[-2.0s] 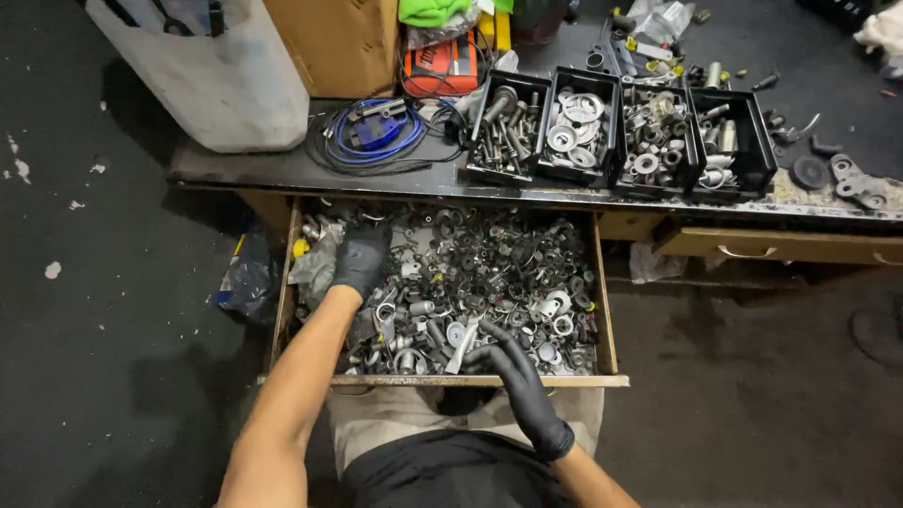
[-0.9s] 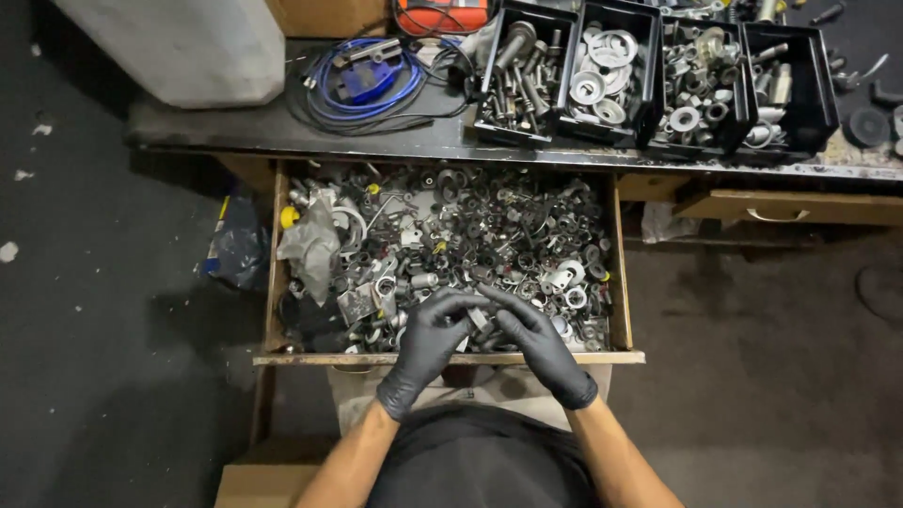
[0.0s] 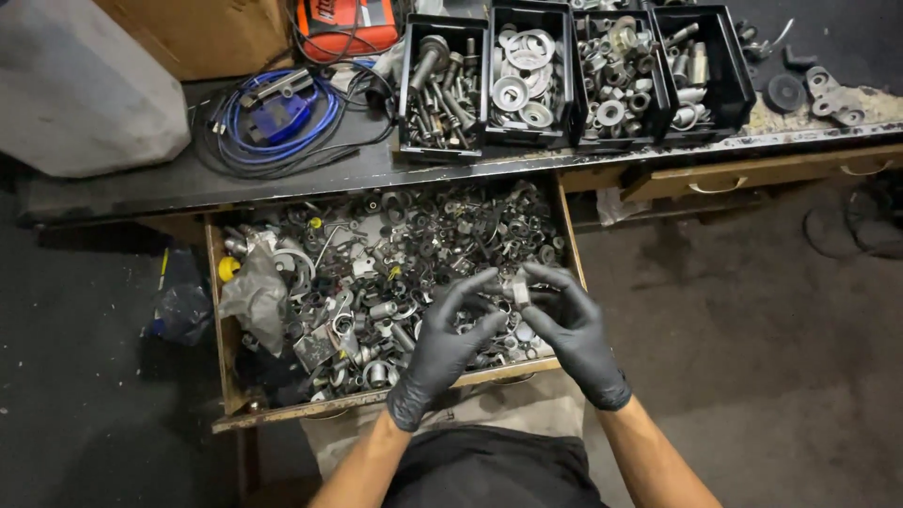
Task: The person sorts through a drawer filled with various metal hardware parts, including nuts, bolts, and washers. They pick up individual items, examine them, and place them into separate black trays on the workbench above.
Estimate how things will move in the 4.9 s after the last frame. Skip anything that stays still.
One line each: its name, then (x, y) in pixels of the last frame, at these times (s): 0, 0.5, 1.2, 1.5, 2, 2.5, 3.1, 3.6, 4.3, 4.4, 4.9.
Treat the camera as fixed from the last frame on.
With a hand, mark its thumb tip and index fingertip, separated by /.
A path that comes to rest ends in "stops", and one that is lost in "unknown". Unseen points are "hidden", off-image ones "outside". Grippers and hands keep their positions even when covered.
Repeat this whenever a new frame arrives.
thick steel collar ring: (519, 294) (639, 63) stops
dark round bushing: hidden hidden hidden (420, 254) (465, 311) (493, 319) (518, 276) hidden hidden hidden hidden
left hand: (505, 317)/(492, 267) (482, 339)/(485, 311) (418, 236)/(419, 244) (434, 266)/(427, 223) (463, 321)/(451, 248) (470, 310)/(501, 282) (478, 300)/(480, 270) (456, 317)/(461, 300) (402, 216)/(394, 213) (398, 204)/(394, 210) (441, 209)/(433, 201)
right hand: (518, 309)/(526, 262) (677, 96)/(687, 62) (508, 298)/(506, 281) (464, 288)/(458, 265) (456, 330)/(459, 281) (475, 336)/(491, 295) (505, 291)/(505, 258) outside (497, 271)/(489, 262) (495, 285)/(487, 272) (504, 288)/(493, 276)

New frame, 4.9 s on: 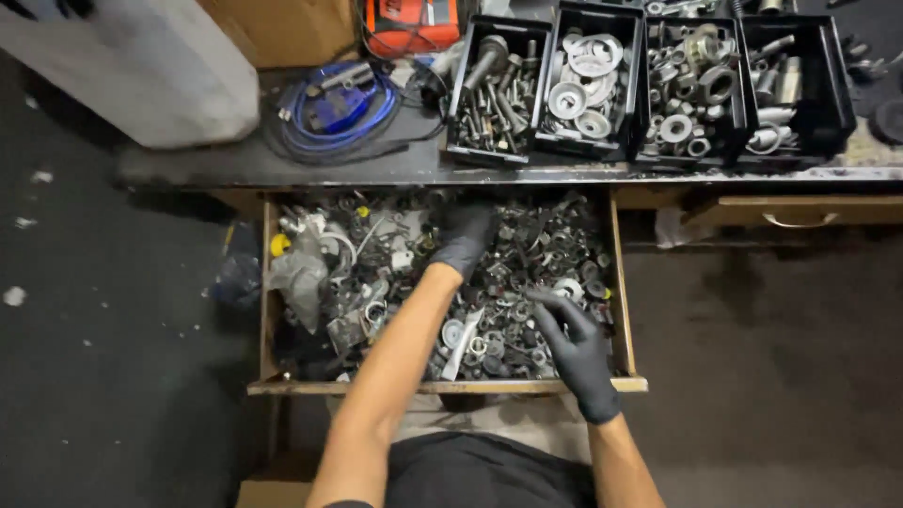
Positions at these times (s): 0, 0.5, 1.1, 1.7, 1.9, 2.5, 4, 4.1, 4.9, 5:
small steel nut: hidden hidden hidden (572, 304) (570, 308) (688, 150) stops
left hand: (487, 215)/(481, 206) (485, 222)/(485, 212) (493, 229)/(492, 223) (557, 303)/(564, 270) (558, 312)/(591, 275) (532, 341)/(541, 283) (415, 234)/(415, 213) (396, 242)/(400, 230) (471, 227)/(457, 236) (467, 236)/(454, 247)
right hand: (537, 306)/(528, 293) (557, 320)/(544, 306) (552, 331)/(541, 315) (565, 312)/(573, 277) (557, 316)/(566, 290) (685, 162)/(701, 116) (630, 39)/(651, 6) outside (536, 312)/(535, 280) (526, 305)/(536, 259)

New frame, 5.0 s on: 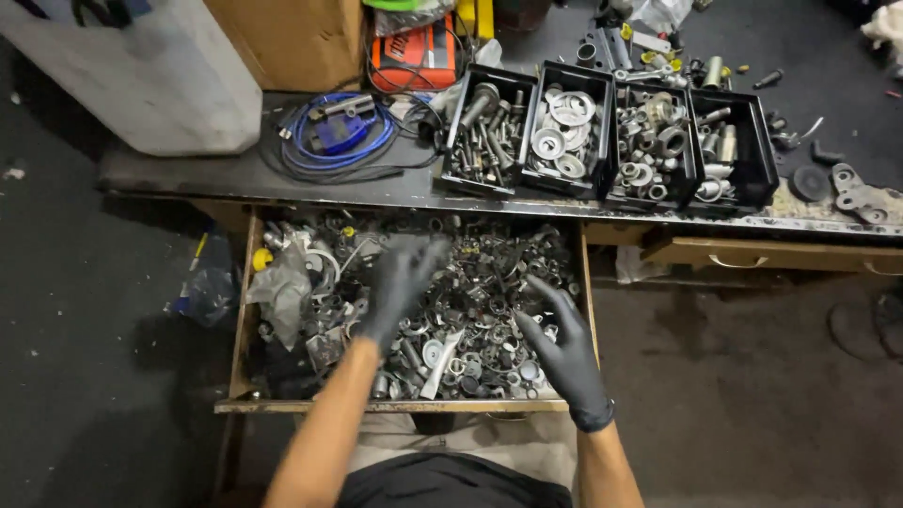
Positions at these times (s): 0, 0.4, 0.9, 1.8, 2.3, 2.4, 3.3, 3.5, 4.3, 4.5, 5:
wide flat steel ring: hidden hidden hidden hidden hidden hidden hidden hidden (618, 238) (686, 145) (657, 144)
left hand: (459, 252)/(445, 262) (464, 332)/(469, 309) (433, 216)/(435, 221) (427, 227)/(419, 232) (467, 293)/(470, 261) (465, 295)/(463, 253) (435, 237)/(428, 221) (423, 243)/(417, 224) (530, 338)/(539, 306) (538, 362)/(541, 338) (511, 352)/(509, 340)
right hand: (517, 316)/(527, 274) (546, 191)/(547, 180) (546, 286)/(541, 245) (481, 305)/(477, 264) (466, 287)/(469, 286) (477, 290)/(483, 285) (520, 299)/(518, 275) (500, 308)/(500, 290) (611, 242)/(622, 233) (664, 153)/(679, 139) (550, 250)/(551, 246)

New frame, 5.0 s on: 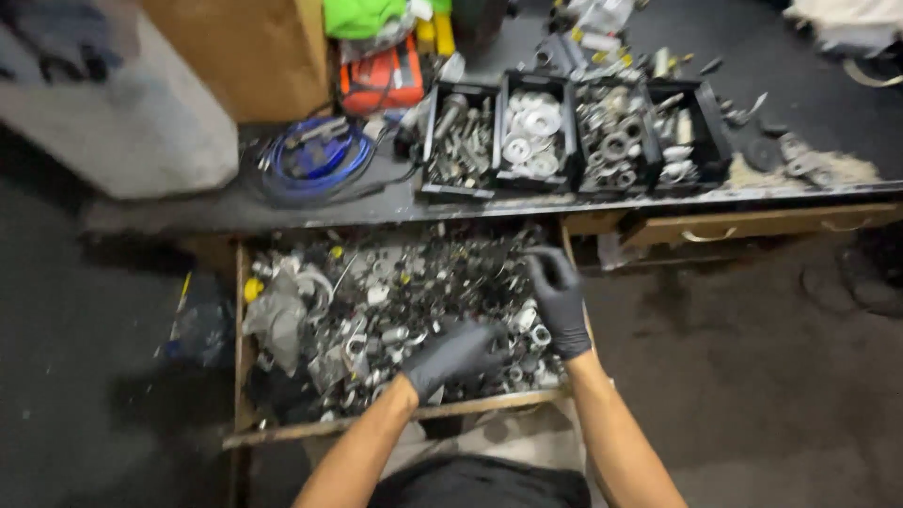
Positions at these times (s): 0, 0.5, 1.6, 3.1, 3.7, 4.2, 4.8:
short metal sleeve: hidden hidden (425, 281) (490, 234) (515, 234) (560, 183) (525, 196)
left hand: (507, 356)/(503, 344) (389, 252)/(387, 253) (429, 281)/(428, 264) (501, 242)/(489, 226) (513, 241)/(506, 201) (463, 277)/(467, 246) (445, 285)/(450, 260)
right hand: (530, 253)/(530, 249) (459, 305)/(458, 296) (475, 286)/(475, 263) (554, 170)/(555, 138) (530, 236)/(533, 217) (560, 187)/(555, 172) (520, 198)/(527, 181)

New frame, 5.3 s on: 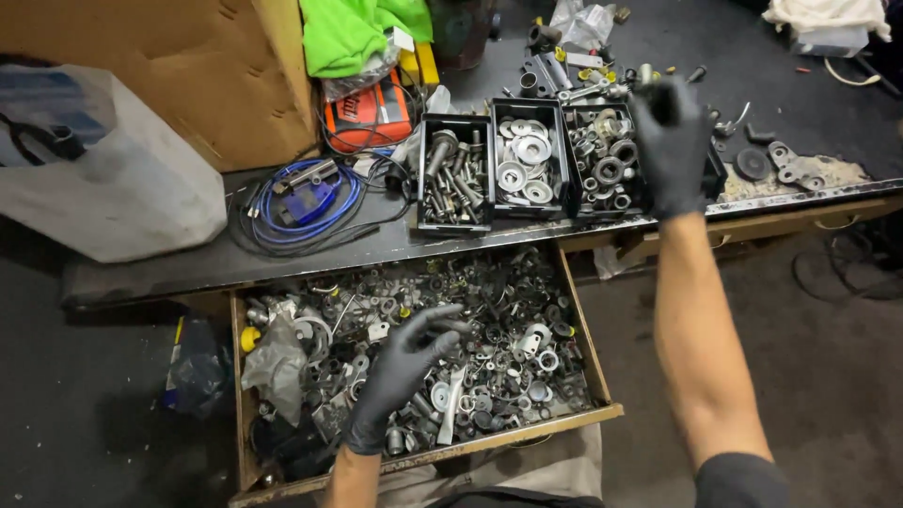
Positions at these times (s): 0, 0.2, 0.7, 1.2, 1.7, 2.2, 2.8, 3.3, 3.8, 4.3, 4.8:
handful of small washers: hidden hidden hidden hidden (426, 329) (456, 326) (456, 338) (462, 328) (448, 329) (463, 354) (461, 337)
left hand: (456, 338)/(463, 311) (445, 346)/(443, 315) (407, 304)/(396, 297) (394, 284)/(386, 287) (421, 341)/(411, 333) (409, 296)/(404, 296) (433, 317)/(428, 318) (394, 259)/(392, 260) (392, 263)/(393, 263) (385, 290)/(385, 289) (404, 297)/(403, 289)
right hand: (631, 102)/(636, 92) (658, 89)/(653, 65) (534, 315)/(532, 304) (463, 330)/(458, 315) (423, 330)/(421, 328) (456, 336)/(452, 326) (458, 319)/(442, 317) (468, 323)/(454, 330) (457, 322)/(438, 328) (469, 313)/(444, 318) (472, 313)/(455, 336)

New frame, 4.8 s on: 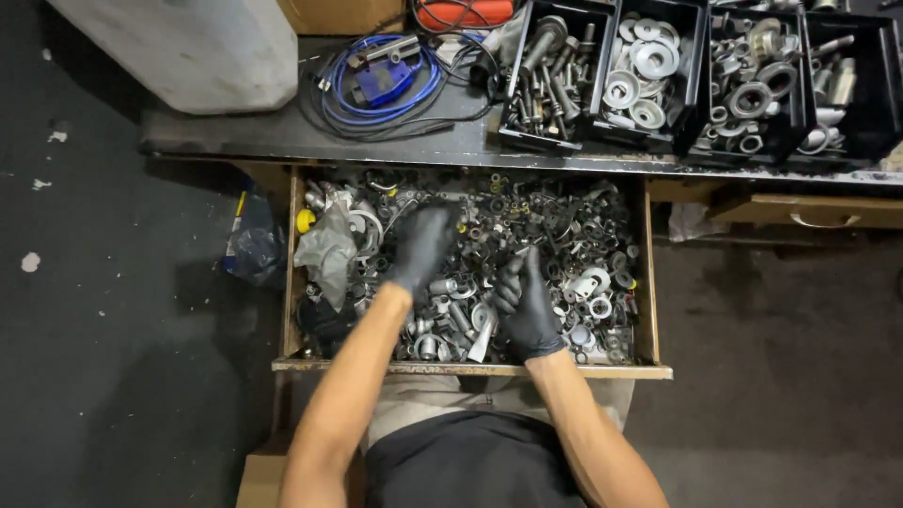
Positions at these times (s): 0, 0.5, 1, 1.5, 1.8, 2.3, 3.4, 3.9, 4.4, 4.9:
handful of small washers: (514, 271) (510, 291) (570, 248) (662, 77) (649, 112) stops
left hand: (466, 217)/(465, 208) (476, 235)/(476, 237) (496, 276)/(505, 251) (387, 198)/(385, 197) (398, 209)/(400, 207) (410, 223)/(407, 219) (433, 205)/(429, 200) (423, 192)/(420, 204) (474, 271)/(476, 246) (466, 386)/(458, 356)
right hand: (532, 249)/(510, 267) (537, 251)/(502, 252) (590, 203)/(557, 232) (667, 96)/(651, 85) (488, 225)/(483, 214) (462, 241)/(462, 230) (492, 228)/(490, 216) (511, 222)/(508, 214) (516, 236)/(481, 234) (503, 331)/(509, 328)

